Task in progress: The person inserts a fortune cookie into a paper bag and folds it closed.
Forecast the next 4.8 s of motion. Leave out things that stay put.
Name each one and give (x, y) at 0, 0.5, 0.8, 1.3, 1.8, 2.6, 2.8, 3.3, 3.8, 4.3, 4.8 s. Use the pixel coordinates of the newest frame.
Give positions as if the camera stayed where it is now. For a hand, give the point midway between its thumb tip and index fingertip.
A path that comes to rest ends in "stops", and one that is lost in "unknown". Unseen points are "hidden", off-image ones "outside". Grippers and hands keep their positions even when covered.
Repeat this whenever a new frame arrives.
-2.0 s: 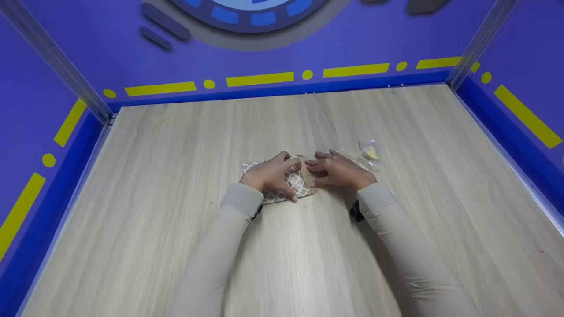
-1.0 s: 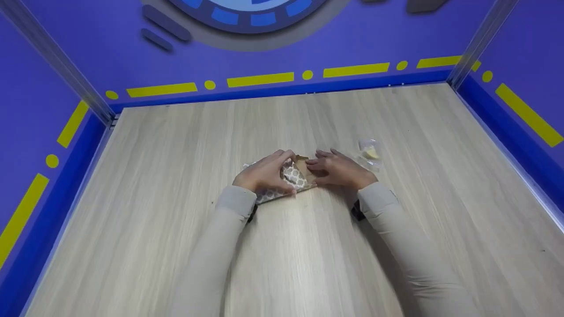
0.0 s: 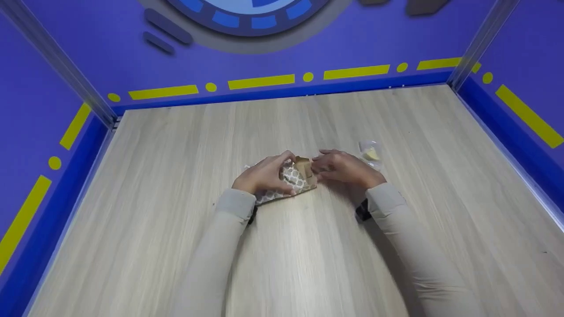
fortune cookie in clear wrapper: hidden (346, 164) (346, 164) (346, 164) (347, 165) (347, 166) (346, 165) (342, 165) (338, 165) (334, 164) (326, 166)
right hand: (318, 175) (331, 162) (342, 159) (355, 163) (358, 169) (358, 168) (358, 167) (355, 164) (351, 161) (346, 158) (339, 159)

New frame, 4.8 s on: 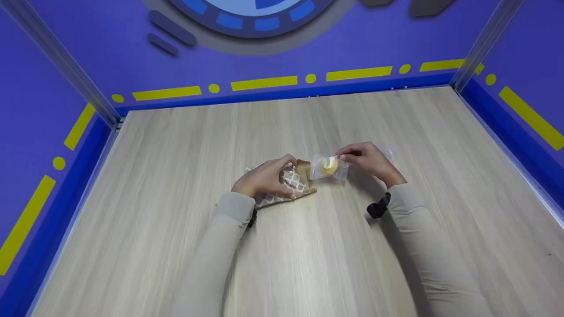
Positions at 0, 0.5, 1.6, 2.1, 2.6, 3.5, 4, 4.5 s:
fortune cookie in clear wrapper: (330, 167) (324, 169) (310, 175) (306, 176) (304, 176) (305, 175) (303, 175) (299, 176)
right hand: (342, 160) (336, 162) (320, 167) (314, 167) (314, 164) (325, 168) (321, 175) (314, 176)

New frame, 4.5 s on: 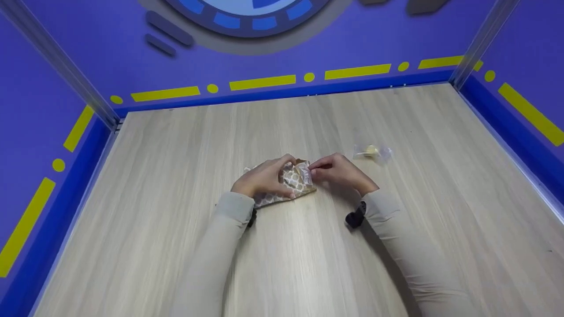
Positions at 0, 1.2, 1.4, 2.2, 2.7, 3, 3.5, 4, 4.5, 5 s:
right hand: (313, 175) (306, 169) (304, 169) (313, 159) (313, 155) (312, 154) (305, 155) (309, 155) (315, 158) (327, 153)

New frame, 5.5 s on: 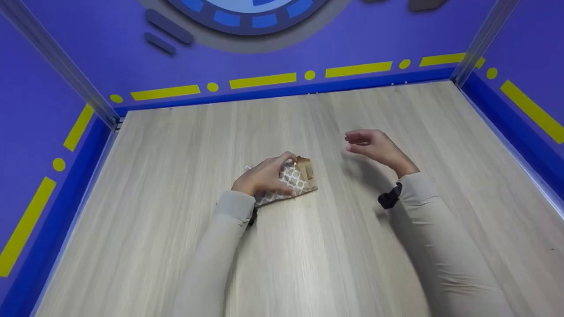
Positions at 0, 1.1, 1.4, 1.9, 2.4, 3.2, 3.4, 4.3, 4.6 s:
fortune cookie in clear wrapper: hidden (373, 148) (373, 149) (372, 150) (371, 149) (369, 149) (367, 148) (358, 148) (351, 148)
right hand: (349, 145) (384, 155) (386, 157) (383, 157) (382, 156) (381, 158) (379, 156) (372, 146) (365, 144)

